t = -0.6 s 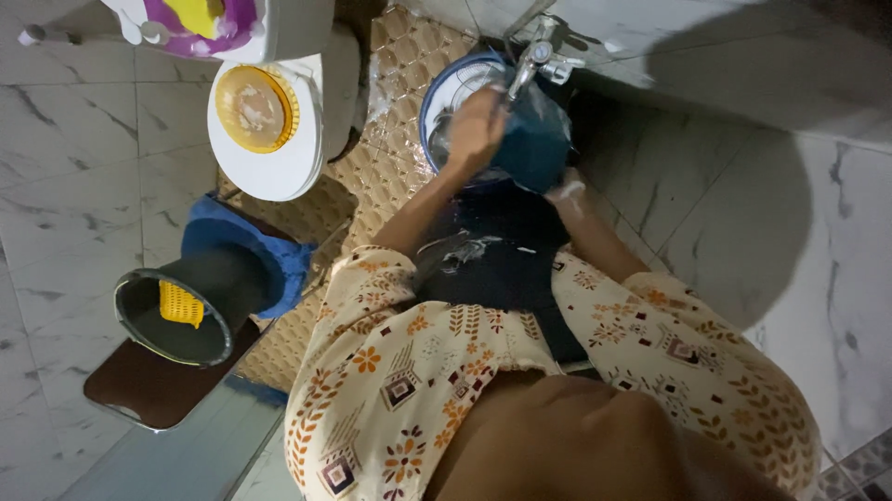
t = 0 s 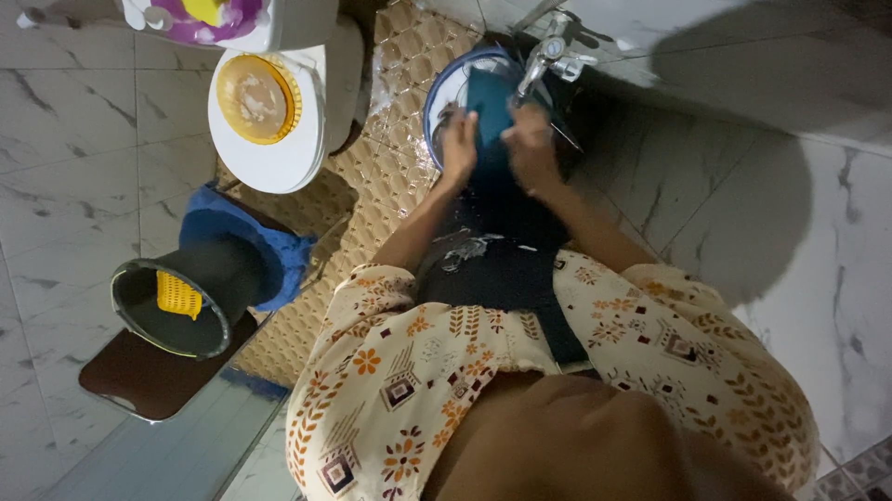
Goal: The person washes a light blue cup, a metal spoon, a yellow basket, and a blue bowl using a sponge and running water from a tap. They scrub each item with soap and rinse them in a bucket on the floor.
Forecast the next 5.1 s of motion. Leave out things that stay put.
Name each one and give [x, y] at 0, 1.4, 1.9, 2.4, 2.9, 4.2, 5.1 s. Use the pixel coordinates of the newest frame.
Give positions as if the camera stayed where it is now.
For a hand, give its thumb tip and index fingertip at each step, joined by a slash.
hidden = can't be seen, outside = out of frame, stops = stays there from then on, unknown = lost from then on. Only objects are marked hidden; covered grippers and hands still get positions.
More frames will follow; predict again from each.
teal blue plastic bowl: [493, 125] [497, 127] [486, 128] [526, 126] [529, 146] [472, 116] [485, 121]
left hand: [472, 116]/[474, 112] [477, 125]/[481, 133] [433, 118]/[442, 129] [510, 105]/[504, 72] [538, 117]/[523, 106] [414, 118]/[432, 122] [424, 126]/[422, 133]
right hand: [518, 124]/[527, 99] [501, 108]/[508, 76] [533, 79]/[516, 85] [574, 103]/[563, 124] [557, 94]/[559, 108] [462, 153]/[452, 128] [548, 123]/[534, 114]

